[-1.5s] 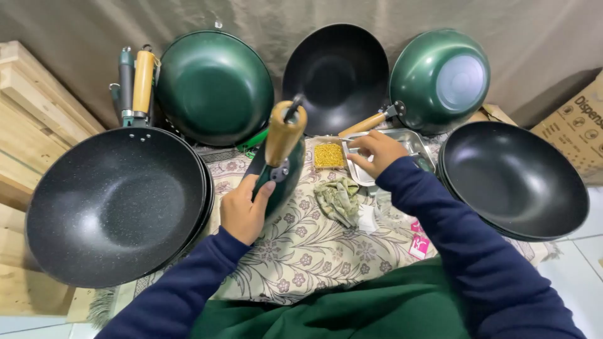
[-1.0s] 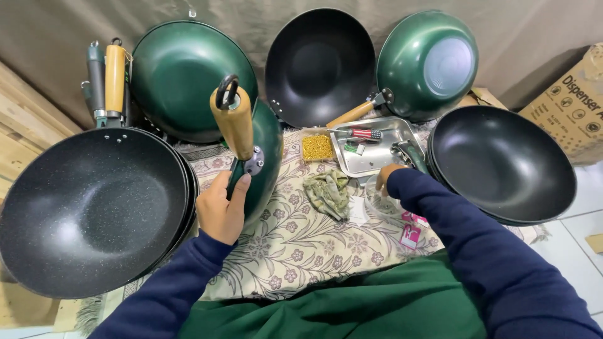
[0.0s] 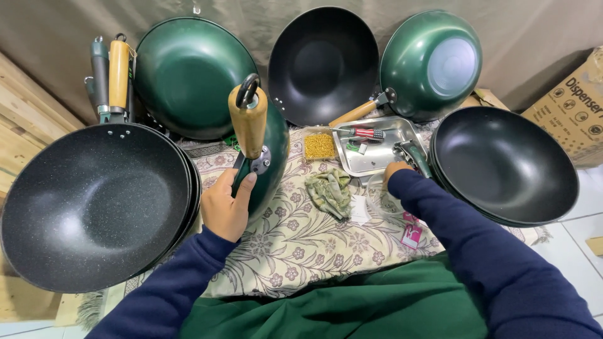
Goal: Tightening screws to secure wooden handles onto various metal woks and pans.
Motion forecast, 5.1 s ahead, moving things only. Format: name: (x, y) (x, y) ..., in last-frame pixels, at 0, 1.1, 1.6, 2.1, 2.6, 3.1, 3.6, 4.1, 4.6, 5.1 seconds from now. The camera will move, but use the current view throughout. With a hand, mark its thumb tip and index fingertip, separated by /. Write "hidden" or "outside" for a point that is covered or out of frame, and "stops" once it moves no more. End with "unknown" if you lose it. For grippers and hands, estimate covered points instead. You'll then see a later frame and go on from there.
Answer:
small green wok with black interior and wooden handle: (263, 162) (265, 168) (256, 163) (236, 172) (233, 180) (235, 180) (235, 181) (245, 162) (247, 176) (248, 172)
left hand: (249, 170)/(247, 189) (252, 171)/(248, 191) (255, 173)/(253, 187) (259, 175)/(254, 190) (263, 179)/(250, 197) (264, 181)/(252, 196) (259, 175)/(251, 195) (250, 169)/(258, 175) (241, 172)/(250, 171) (241, 173)/(249, 177)
right hand: (384, 183)/(391, 179) (378, 194)/(377, 192) (336, 144)/(334, 139) (251, 108)/(243, 104) (254, 166)/(255, 169) (252, 170)/(253, 172) (243, 168)/(245, 170) (290, 122)/(290, 107) (375, 176)/(373, 172) (383, 195)/(380, 193)

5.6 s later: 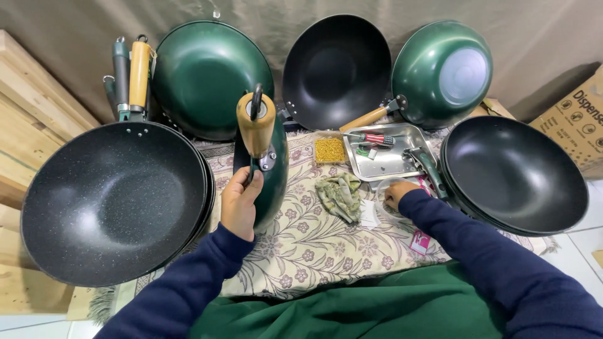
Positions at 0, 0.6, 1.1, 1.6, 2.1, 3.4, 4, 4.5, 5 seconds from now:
small green wok with black interior and wooden handle: (263, 171) (261, 163) (255, 161) stops
left hand: (257, 168)/(264, 174) (264, 166)/(271, 173) (272, 169)/(279, 177) (267, 167)/(274, 174) (272, 170)/(278, 177) (272, 170)/(279, 176) (273, 170)/(278, 176) (275, 169)/(281, 170) (272, 168)/(271, 155)
right hand: (387, 202)/(388, 199) (342, 173)/(345, 168) (277, 173)/(277, 166) (277, 168)/(272, 165) (277, 173)/(283, 171) (281, 173)/(274, 170) (283, 173)/(280, 165) (278, 173)/(276, 169) (277, 172)/(276, 165)

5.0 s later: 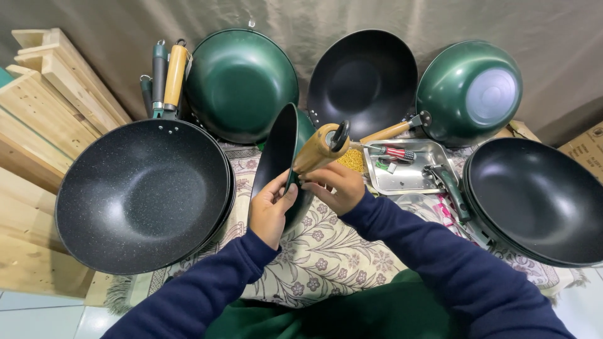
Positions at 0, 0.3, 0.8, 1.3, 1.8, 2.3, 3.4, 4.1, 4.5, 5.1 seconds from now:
small green wok with black interior and wooden handle: (281, 168) (281, 168) (283, 171) (284, 176) (323, 208) (339, 214) (319, 223) (329, 221) (325, 234) (325, 234)
left hand: (297, 177)/(296, 164) (301, 179)/(306, 174) (300, 181)/(304, 182) (306, 182)/(310, 180) (347, 180)/(348, 166) (311, 153)/(307, 126) (278, 168)/(273, 170) (280, 173)/(277, 176) (347, 167)/(345, 157) (383, 175)/(380, 159)
right hand: (301, 181)/(301, 173) (307, 180)/(298, 179) (301, 185)/(302, 183) (315, 177)/(325, 161) (356, 156)/(357, 142) (364, 165)/(365, 148) (367, 188)/(363, 172) (367, 177)/(368, 170) (386, 161)/(387, 157) (396, 161)/(393, 155)

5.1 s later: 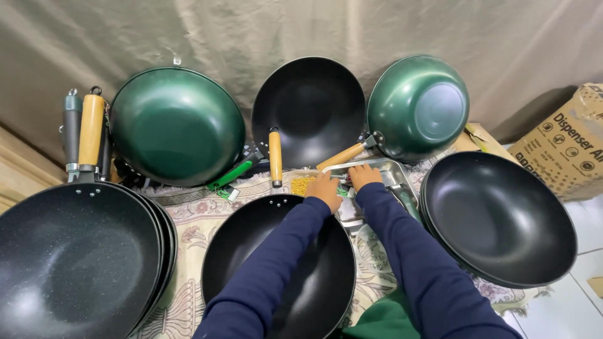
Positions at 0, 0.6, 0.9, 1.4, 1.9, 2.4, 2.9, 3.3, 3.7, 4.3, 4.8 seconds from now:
screwdriver with stars-and-stripes handle: (348, 177) (320, 189) (272, 251) (263, 253) stops
left hand: (343, 199)/(338, 182) (302, 246)/(302, 231) (297, 274)/(290, 266) (294, 273)/(291, 269) (294, 273)/(291, 270) (295, 280)/(289, 264) (295, 278)/(291, 262) (295, 275)/(284, 255) (296, 279)/(287, 258) (295, 273)/(285, 258) (293, 272)/(288, 259)
right hand: (357, 179)/(353, 174) (324, 196)/(329, 188) (282, 250)/(286, 248) (276, 251)/(279, 248) (274, 252)/(278, 248) (275, 247)/(278, 247) (279, 254)/(282, 255) stops

